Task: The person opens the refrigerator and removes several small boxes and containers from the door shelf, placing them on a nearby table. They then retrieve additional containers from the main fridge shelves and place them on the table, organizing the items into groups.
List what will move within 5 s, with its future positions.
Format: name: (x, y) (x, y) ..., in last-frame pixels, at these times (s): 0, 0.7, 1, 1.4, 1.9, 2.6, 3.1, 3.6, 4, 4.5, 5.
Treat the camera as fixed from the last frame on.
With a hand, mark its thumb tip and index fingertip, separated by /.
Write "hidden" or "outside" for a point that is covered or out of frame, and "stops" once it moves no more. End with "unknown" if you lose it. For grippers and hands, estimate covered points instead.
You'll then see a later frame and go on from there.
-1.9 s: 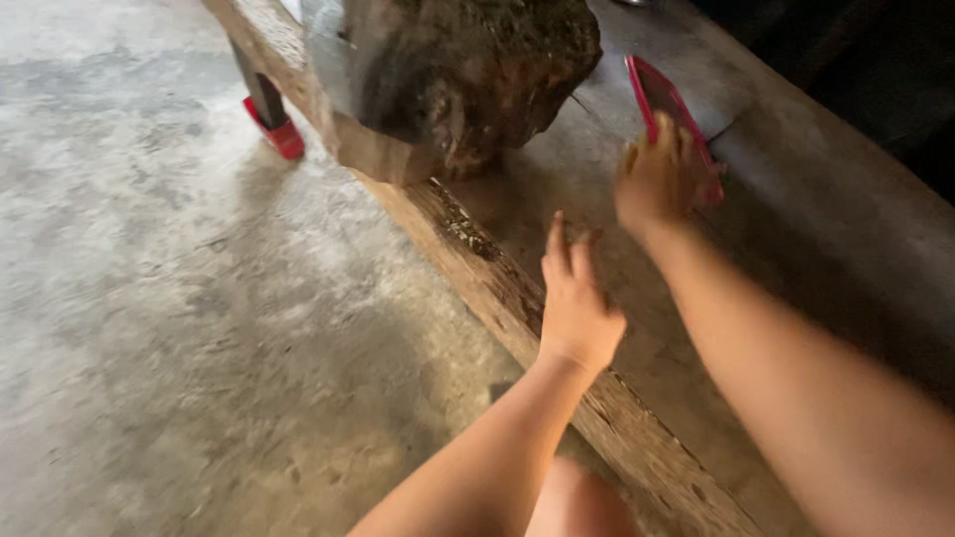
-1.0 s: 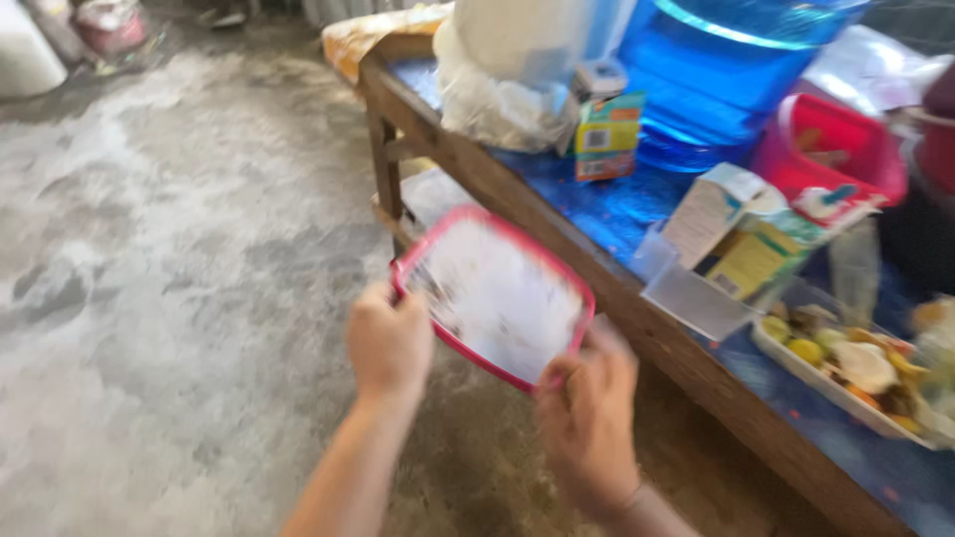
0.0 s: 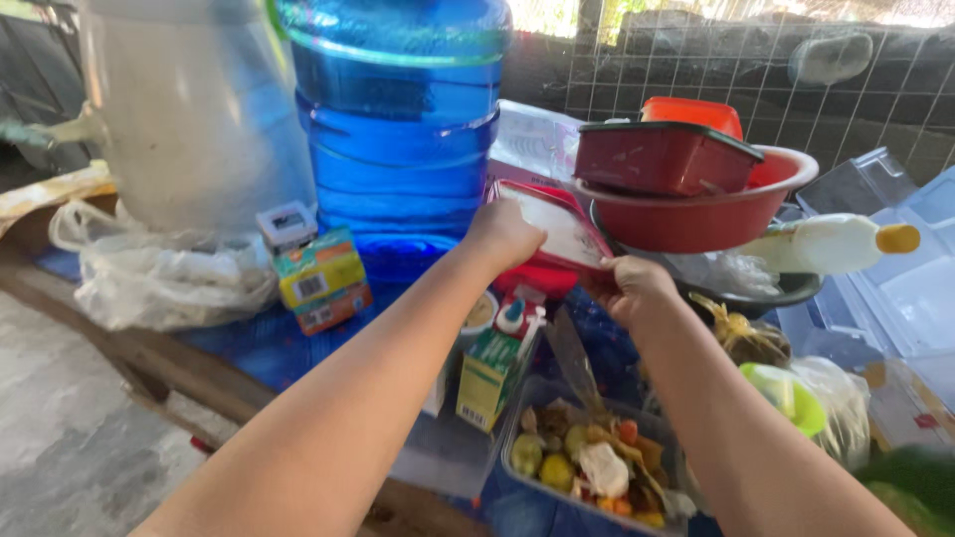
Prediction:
white lid with pink rim: (555, 227) (538, 213) (540, 213) (540, 216) (543, 236) (542, 234) (505, 211) stops
white and blue medicine box: (439, 388) (439, 388) (439, 388) (439, 388) (439, 388) (439, 388) (439, 388) (423, 336) (322, 267) (359, 266) (294, 263)
green and yellow medicine box: (485, 380) (485, 380) (485, 380) (485, 380) (485, 380) (485, 380) (485, 380) (485, 380) (475, 367) (475, 363) (402, 336)
left hand: (543, 234)/(521, 224) (512, 233)/(508, 229) (509, 229)/(506, 226) (515, 240)/(513, 237) (496, 256)/(501, 249) (495, 234)/(495, 228) (404, 203)/(410, 204) (406, 348)/(404, 285) (341, 277)/(281, 229) (374, 275)/(346, 219) (334, 330)/(341, 272)
right hand: (604, 256)/(597, 257) (582, 244)/(588, 241) (585, 239)/(587, 241) (578, 242)/(580, 248) (580, 219)/(582, 235) (582, 241)/(578, 268) (575, 240)/(565, 254) (501, 321)/(542, 306) (415, 363)/(515, 316) (444, 370)/(512, 302) (397, 337)/(457, 293)

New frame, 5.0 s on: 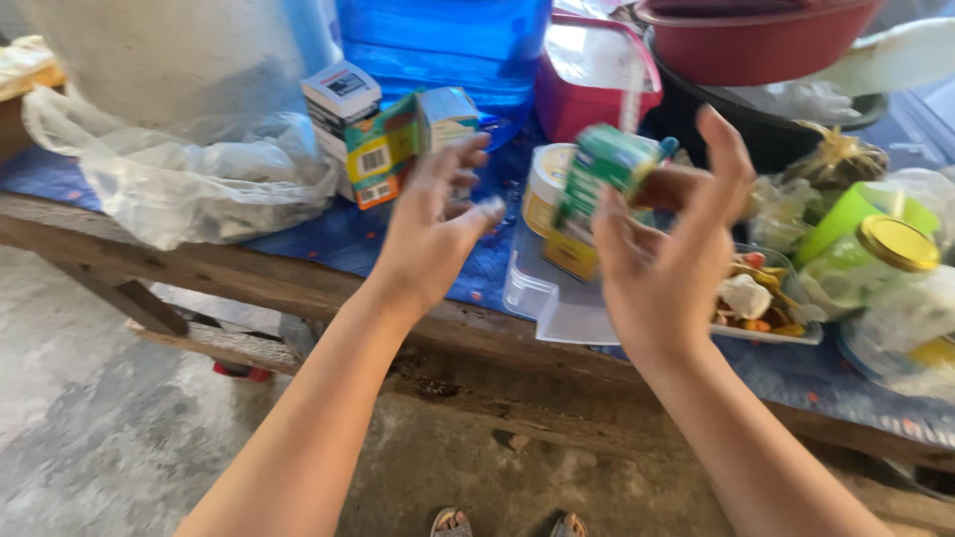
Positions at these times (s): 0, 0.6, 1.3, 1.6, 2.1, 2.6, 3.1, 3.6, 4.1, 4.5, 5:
green and yellow medicine box: (597, 197) (399, 153) stops
round yellow tub with white lid: (548, 186) (548, 186) (583, 182) (539, 134) (377, 202) (349, 180) (341, 196) stops
red and teal box with dropper: (645, 167) (645, 167) (636, 182) (641, 150) (499, 134) stops
small green and white box: hidden hidden hidden hidden hidden (602, 212) (588, 213) (464, 158) (455, 196) (411, 211) (408, 210)
tiny bottle with white cap: hidden hidden hidden hidden hidden hidden hidden hidden hidden (474, 191) (443, 205)
left hand: (494, 207)/(482, 139) (432, 184)/(362, 120) (596, 216)/(568, 114) (564, 168)/(513, 76) (414, 226)/(329, 156) (394, 207)/(298, 123) (447, 219)/(421, 172) (497, 173)/(453, 132) (450, 214)/(444, 162) (391, 223)/(390, 173) (411, 210)/(409, 146)
right hand: (607, 196)/(706, 127) (509, 177)/(505, 165) (615, 184)/(702, 109) (623, 143)/(696, 77) (475, 136)/(500, 93) (576, 245)/(595, 204) (581, 234)/(584, 174) (507, 228)/(503, 142) (590, 216)/(599, 196) (470, 200)/(475, 176) (494, 194)/(499, 172)

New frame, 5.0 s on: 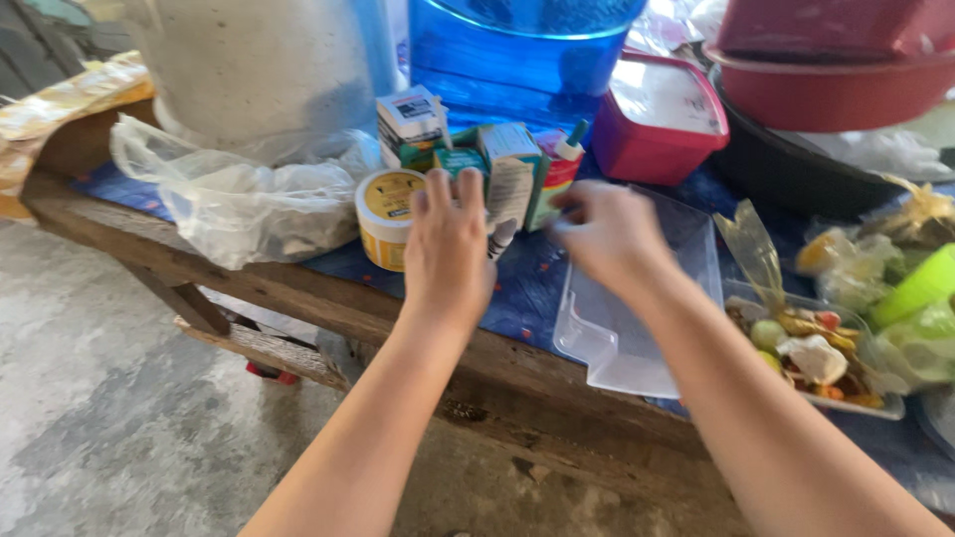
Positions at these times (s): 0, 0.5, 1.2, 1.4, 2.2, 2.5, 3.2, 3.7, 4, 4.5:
tiny bottle with white cap: (500, 239) hidden hidden hidden hidden (480, 230) stops
clear plastic fridge door bin: (634, 298) (644, 287) (686, 237) (659, 248) (847, 186) outside outside outside outside outside
left hand: (466, 240)/(471, 178) (551, 250)/(560, 227) (523, 232)/(523, 218) (514, 227)/(521, 223) (724, 190)/(723, 180) outside outside outside outside outside
right hand: (548, 228)/(554, 205) (686, 317)/(718, 326) (750, 268)/(750, 286) (719, 266)/(722, 288) outside/(944, 238) outside outside outside outside outside

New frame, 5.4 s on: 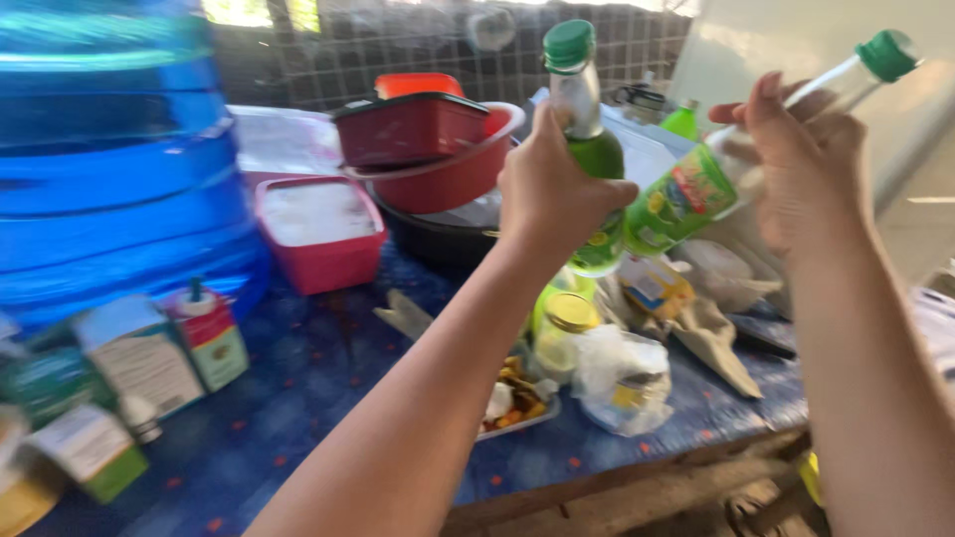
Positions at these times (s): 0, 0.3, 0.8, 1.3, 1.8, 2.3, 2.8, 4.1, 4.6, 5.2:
full green glass bottle: (586, 164) (368, 180) (277, 255) (271, 236) (273, 259) (273, 259) (273, 259) (273, 259) hidden hidden
nearly empty green-labelled glass bottle: (739, 157) (468, 192) (324, 246) (335, 242) (329, 249) (329, 249) (329, 249) (329, 249) hidden hidden
clear tray of vegetables: (515, 395) (515, 395) (515, 395) (515, 395) (515, 395) (424, 376) (432, 329) (377, 343) (377, 343) hidden
glass jar with gold lid: (564, 333) (564, 333) (564, 333) (564, 333) (564, 333) (564, 333) (564, 333) (488, 322) (460, 334) hidden
white plastic bag with can inside: (624, 380) (624, 380) (624, 380) (624, 380) (624, 380) (624, 380) (624, 380) (531, 340) (502, 327) hidden
left hand: (629, 189)/(566, 128) (405, 210)/(336, 143) (314, 270)/(242, 222) (299, 257)/(245, 211) (393, 385)/(372, 335) (383, 423)/(370, 414) (404, 363)/(391, 356) (492, 342)/(467, 298) (593, 382)/(579, 323) unknown
right hand: (762, 80)/(746, 111) (462, 134)/(463, 143) (293, 199)/(314, 214) (307, 254)/(347, 217) (416, 274)/(435, 258) (504, 386)/(504, 375) (482, 400)/(476, 381) (510, 364)/(567, 311) (605, 450)/(664, 408) unknown

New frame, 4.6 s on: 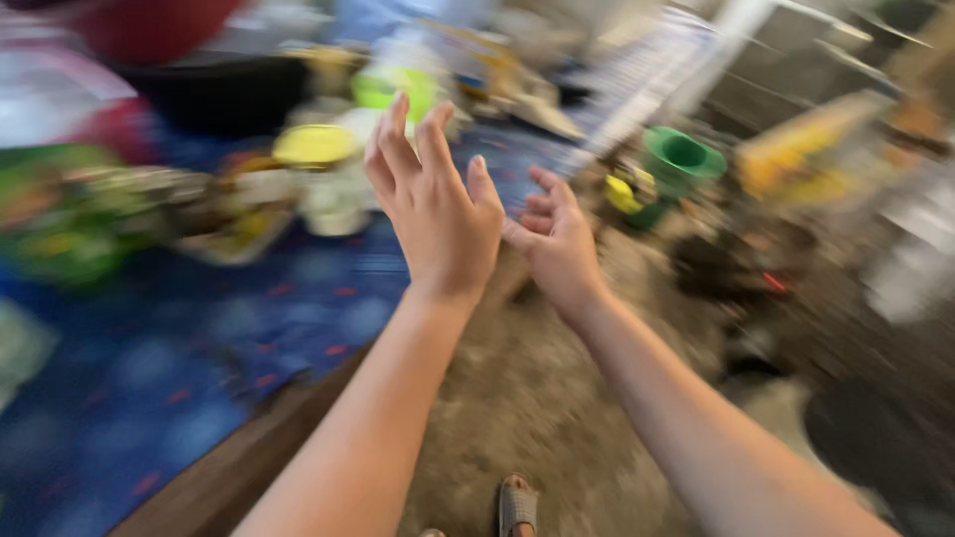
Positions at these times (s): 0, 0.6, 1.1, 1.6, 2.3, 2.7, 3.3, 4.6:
left hand: (476, 167)/(444, 109) outside unknown
right hand: (501, 231)/(531, 175) outside unknown

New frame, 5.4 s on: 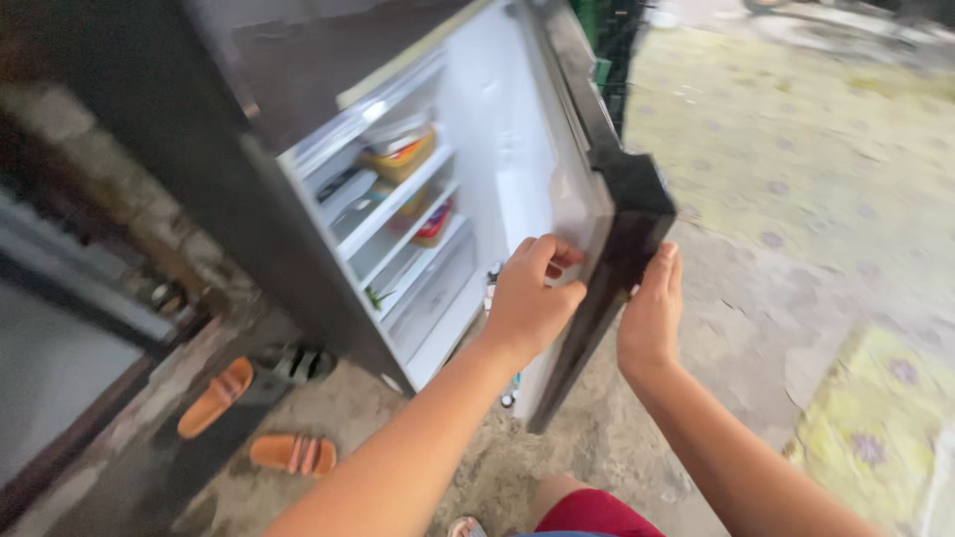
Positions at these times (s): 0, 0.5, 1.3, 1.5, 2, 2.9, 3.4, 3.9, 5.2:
dark grey lower refrigerator door: (582, 239) (647, 211) (579, 86) stops
clear sliding fridge tray: (366, 112) (366, 112) (366, 112) (366, 112) (366, 112) (412, 103) (423, 126) (414, 118) (446, 93)
small container with orange lid: hidden hidden hidden hidden hidden (490, 29) (490, 29) (498, 38) (519, 133)
left hand: (579, 286)/(575, 259) (692, 281)/(682, 253) (509, 243)/(483, 234) (465, 220)/(439, 221) (409, 190)/(403, 198) (377, 170)/(340, 198) (385, 167)/(339, 223) (428, 124)/(404, 113) (439, 149)/(422, 155)
right hand: (670, 244)/(659, 239) (796, 214)/(839, 203) (534, 270)/(529, 279) (460, 220)/(458, 234) (395, 125)/(385, 137) (396, 117)/(390, 124) (419, 143)/(412, 154) (449, 67)/(463, 36) (354, 114)/(390, 63)

